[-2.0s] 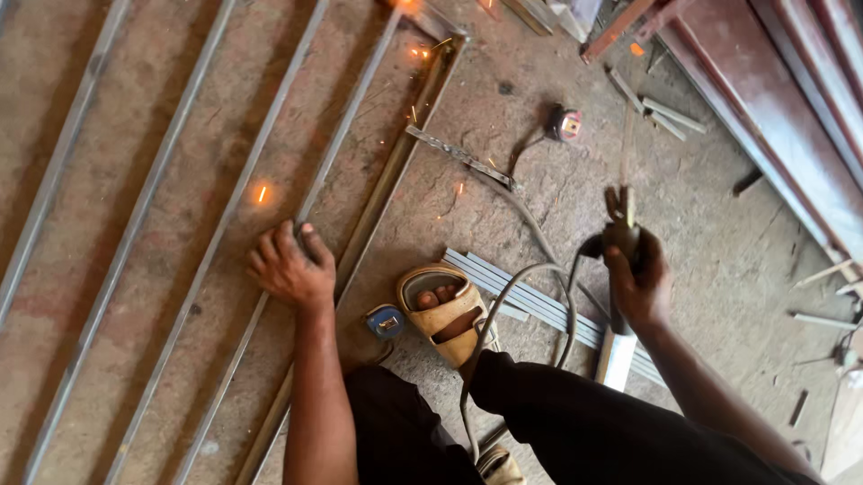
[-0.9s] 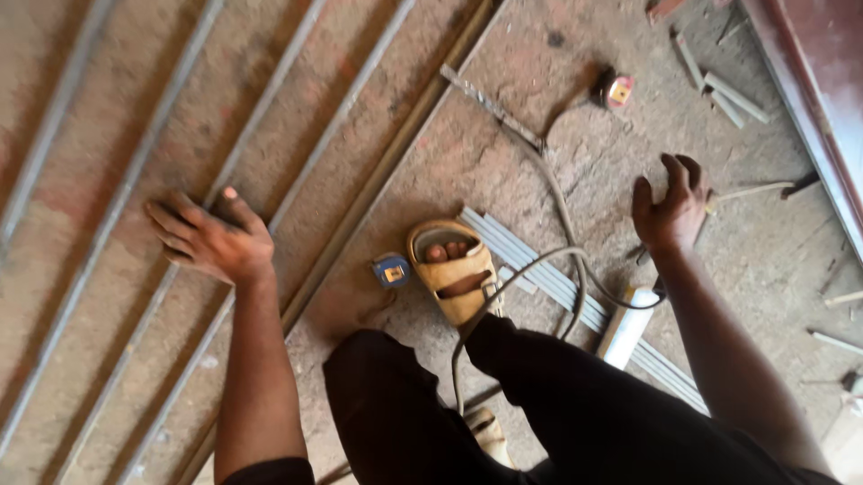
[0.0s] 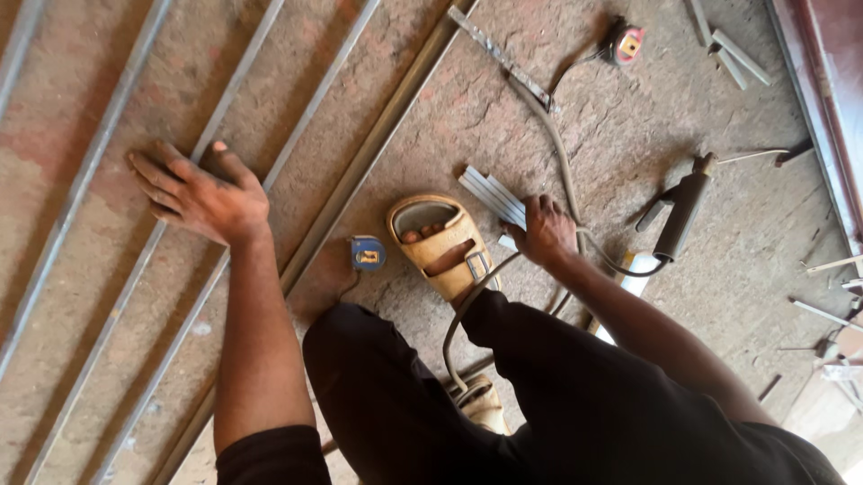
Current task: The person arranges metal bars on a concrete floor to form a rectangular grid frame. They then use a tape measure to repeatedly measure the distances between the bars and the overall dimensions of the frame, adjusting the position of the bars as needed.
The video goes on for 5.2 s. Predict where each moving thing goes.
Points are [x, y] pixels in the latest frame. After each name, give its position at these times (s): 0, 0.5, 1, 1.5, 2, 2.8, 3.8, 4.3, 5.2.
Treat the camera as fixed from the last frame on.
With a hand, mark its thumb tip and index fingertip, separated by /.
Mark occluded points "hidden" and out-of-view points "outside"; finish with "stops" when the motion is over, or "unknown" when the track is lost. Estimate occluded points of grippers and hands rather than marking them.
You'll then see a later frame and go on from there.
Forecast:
thin square steel bar: hidden hidden hidden hidden hidden hidden [382, 55] [372, 53] outside
thin square steel bar: hidden hidden hidden hidden hidden hidden [351, 68] [340, 65] outside
left hand: [214, 141]/[147, 137] [218, 141]/[146, 135] [221, 136]/[151, 134] [221, 136]/[154, 135] [224, 139]/[154, 133] [223, 141]/[159, 137] [259, 132]/[211, 119] [255, 137]/[200, 123] [262, 140]/[208, 124]
right hand: [505, 228]/[526, 202] [500, 228]/[523, 204] [492, 228]/[511, 199] [507, 229]/[508, 204] [511, 229]/[512, 202] [517, 218]/[528, 218] [498, 199]/[526, 159] [519, 213]/[548, 159] outside

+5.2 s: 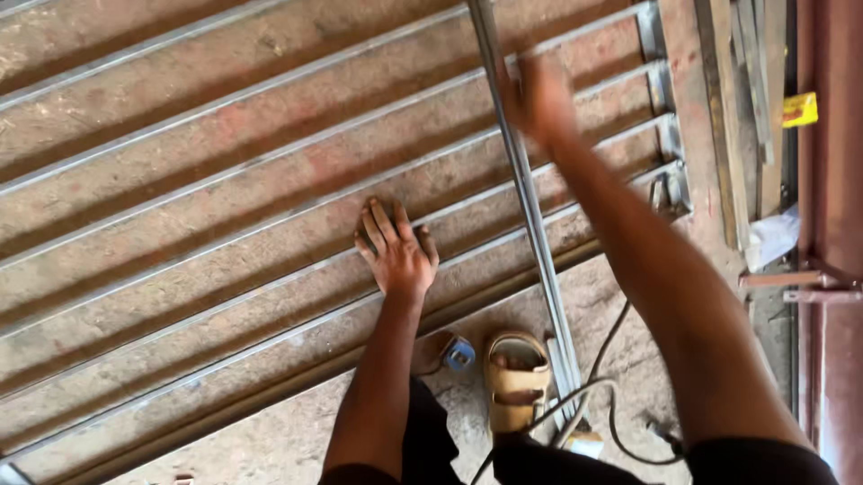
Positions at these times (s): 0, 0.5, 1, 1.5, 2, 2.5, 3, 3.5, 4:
thin square steel bar: [519, 162] [535, 132] [535, 164] [553, 164] [576, 197] stops
thin square steel bar: [512, 162] [498, 171] [498, 171] [498, 171] [470, 94] [515, 209] [468, 74] stops
thin square steel bar: hidden hidden [590, 391] [590, 391] [590, 391] [590, 391] [590, 391] [609, 416] [655, 384]
thin square steel bar: hidden hidden [580, 393] [580, 393] [580, 393] [580, 393] [580, 393] [603, 418] [652, 385]
left hand: [422, 230]/[394, 202] [426, 228]/[394, 202] [421, 231]/[389, 207] [422, 232]/[391, 207] [424, 227]/[395, 203] [424, 235]/[393, 210] [430, 232]/[399, 206] [407, 225]/[383, 202] [624, 323]/[623, 328]
right hand: [502, 73]/[516, 76] [566, 186]/[573, 174] [563, 255]/[572, 248] [584, 236]/[583, 232] [519, 255]/[528, 252] [518, 238]/[530, 237] [591, 301]/[598, 308] [570, 376]/[581, 370] [627, 337]/[642, 344]

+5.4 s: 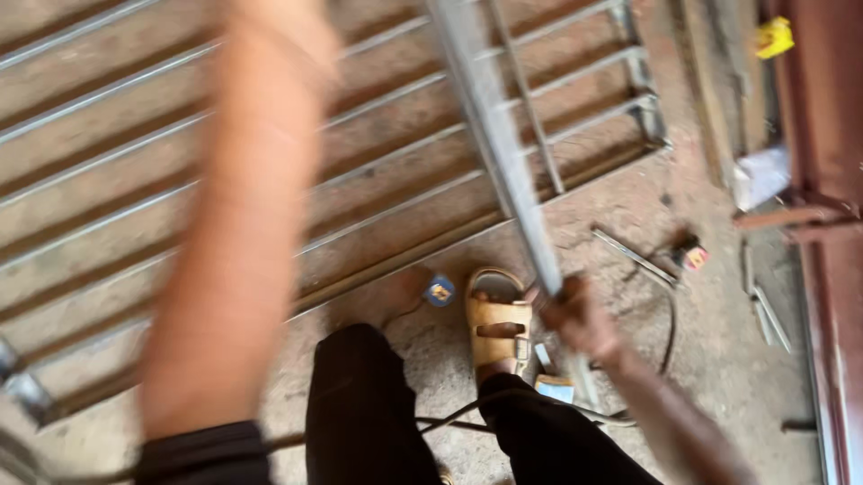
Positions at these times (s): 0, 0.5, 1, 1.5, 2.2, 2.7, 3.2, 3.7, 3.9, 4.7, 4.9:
thin square steel bar: [496, 135] [487, 87] [57, 107] [87, 98] [211, 128] stops
thin square steel bar: [488, 135] [472, 87] [54, 109] [83, 100] [41, 57] [66, 70] [87, 120] [111, 174] [41, 134] [166, 166] [166, 166]
left hand: [397, 11]/[393, 25] [513, 163]/[504, 177] [120, 104]/[124, 127] [134, 105]/[137, 129] [85, 98]/[110, 126] [113, 118]/[127, 135] unknown
right hand: [524, 288]/[523, 302] outside [596, 94]/[555, 96] [601, 106]/[560, 105] [624, 132]/[583, 143] [617, 152]/[583, 162] [663, 174]/[627, 177] [609, 170]/[582, 166] [609, 195]/[601, 174] outside outside

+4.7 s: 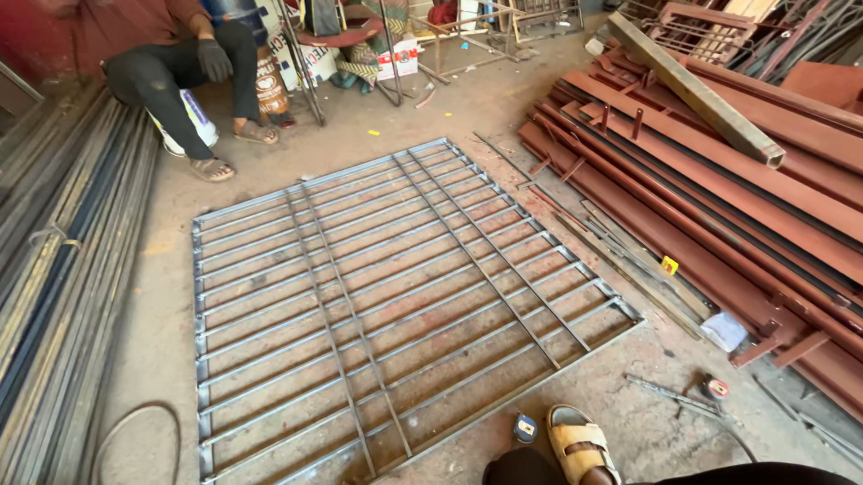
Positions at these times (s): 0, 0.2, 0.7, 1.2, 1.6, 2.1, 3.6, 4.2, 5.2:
black welding electrode holder: hidden hidden hidden hidden outside outside [799, 481] outside outside
grey welding cable: hidden hidden hidden hidden outside [576, 430] outside [621, 484] [621, 484]
left hand: [375, 431]/[345, 421] [397, 437]/[365, 419] [367, 372]/[329, 348] [362, 421]/[315, 388] [351, 457]/[300, 410] [345, 471]/[293, 424] [333, 477]/[294, 432] [337, 484]/[294, 437] [354, 476]/[305, 435]
right hand: [657, 246]/[650, 221] [662, 251]/[652, 232] [694, 242]/[686, 232] [759, 300]/[753, 291] outside [613, 425]/[604, 442] [775, 482]/[800, 464] outside outside

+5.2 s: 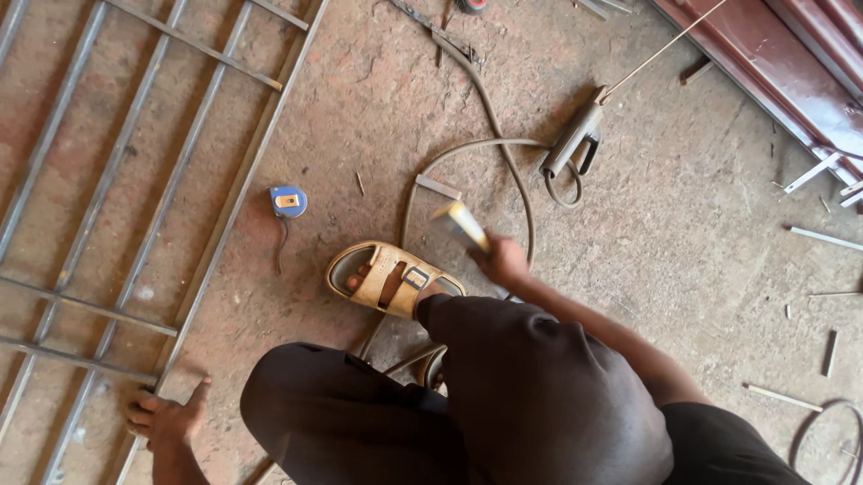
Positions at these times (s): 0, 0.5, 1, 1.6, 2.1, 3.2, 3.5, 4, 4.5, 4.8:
thin square steel bar: [84, 306] [84, 306] [84, 306] [84, 306] [84, 306] [109, 338] [115, 304] [77, 349] stops
thin square steel bar: [74, 360] [74, 360] [74, 360] [74, 360] [74, 360] [74, 360] [74, 360] [114, 357] [122, 354] [106, 396]
blue tape measure: [287, 201] [287, 201] [287, 201] [287, 201] [329, 215] [161, 270] [187, 262] [189, 264] [227, 252] [265, 353]
blue and white welding electrode box: [468, 232] [658, 107] [728, 162] [571, 280] stops
left hand: [213, 374]/[130, 393] [215, 376]/[134, 388] [219, 367]/[140, 376] [236, 384]/[170, 394] [229, 396]/[174, 404] [219, 349]/[227, 356] [251, 316]/[261, 318] [210, 344]/[213, 359] [235, 357]/[234, 368] [220, 360]/[234, 344]
right hand: [471, 248]/[481, 234] [711, 70]/[723, 65] [758, 115]/[801, 99] [373, 149]/[362, 118] [340, 242]/[303, 220] [149, 324]/[117, 308] [157, 302]/[144, 278] [169, 299]/[157, 283] [195, 282]/[188, 263] [239, 208]/[252, 187]

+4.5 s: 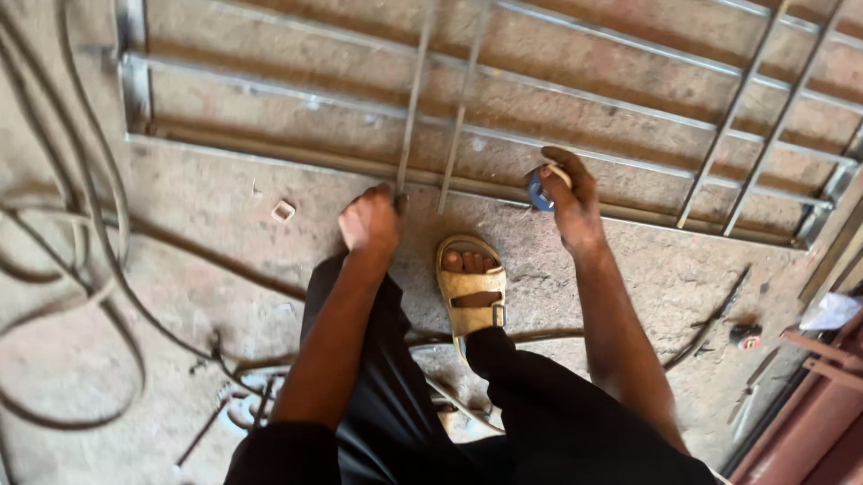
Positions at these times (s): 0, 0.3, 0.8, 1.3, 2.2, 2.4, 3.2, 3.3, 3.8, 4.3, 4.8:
thin square steel bar: [785, 110] [785, 110] [785, 110] [768, 197] [678, 237] stops
thin square steel bar: [735, 105] [735, 105] [734, 173] stops
thin square steel bar: [415, 92] [416, 115] [416, 115] [416, 115] [416, 115] [416, 115] [416, 115] [416, 115] [429, 104] [433, 116] [434, 125]
blue tape measure: [547, 186] [456, 244] [418, 272] [434, 269] [502, 255] [527, 248] [607, 237] [622, 240] [578, 221] [574, 228] [568, 228]
left hand: [408, 196]/[387, 192] [467, 218]/[470, 218] [430, 240]/[441, 242] [436, 242]/[453, 245] [489, 227]/[507, 224] [495, 239]/[504, 225] [269, 200]/[278, 183] [232, 182]/[239, 178] [398, 237]/[408, 236] [412, 221]/[422, 221] [416, 221]/[425, 222]
right hand: [542, 180]/[541, 158] [592, 193]/[595, 189] [647, 250]/[654, 258] [693, 243]/[698, 251] [484, 275]/[503, 226] [502, 271]/[518, 216] [602, 233]/[596, 221] [625, 227]/[622, 222] [552, 222]/[560, 222] [550, 226]/[557, 228] [546, 228]/[554, 228]

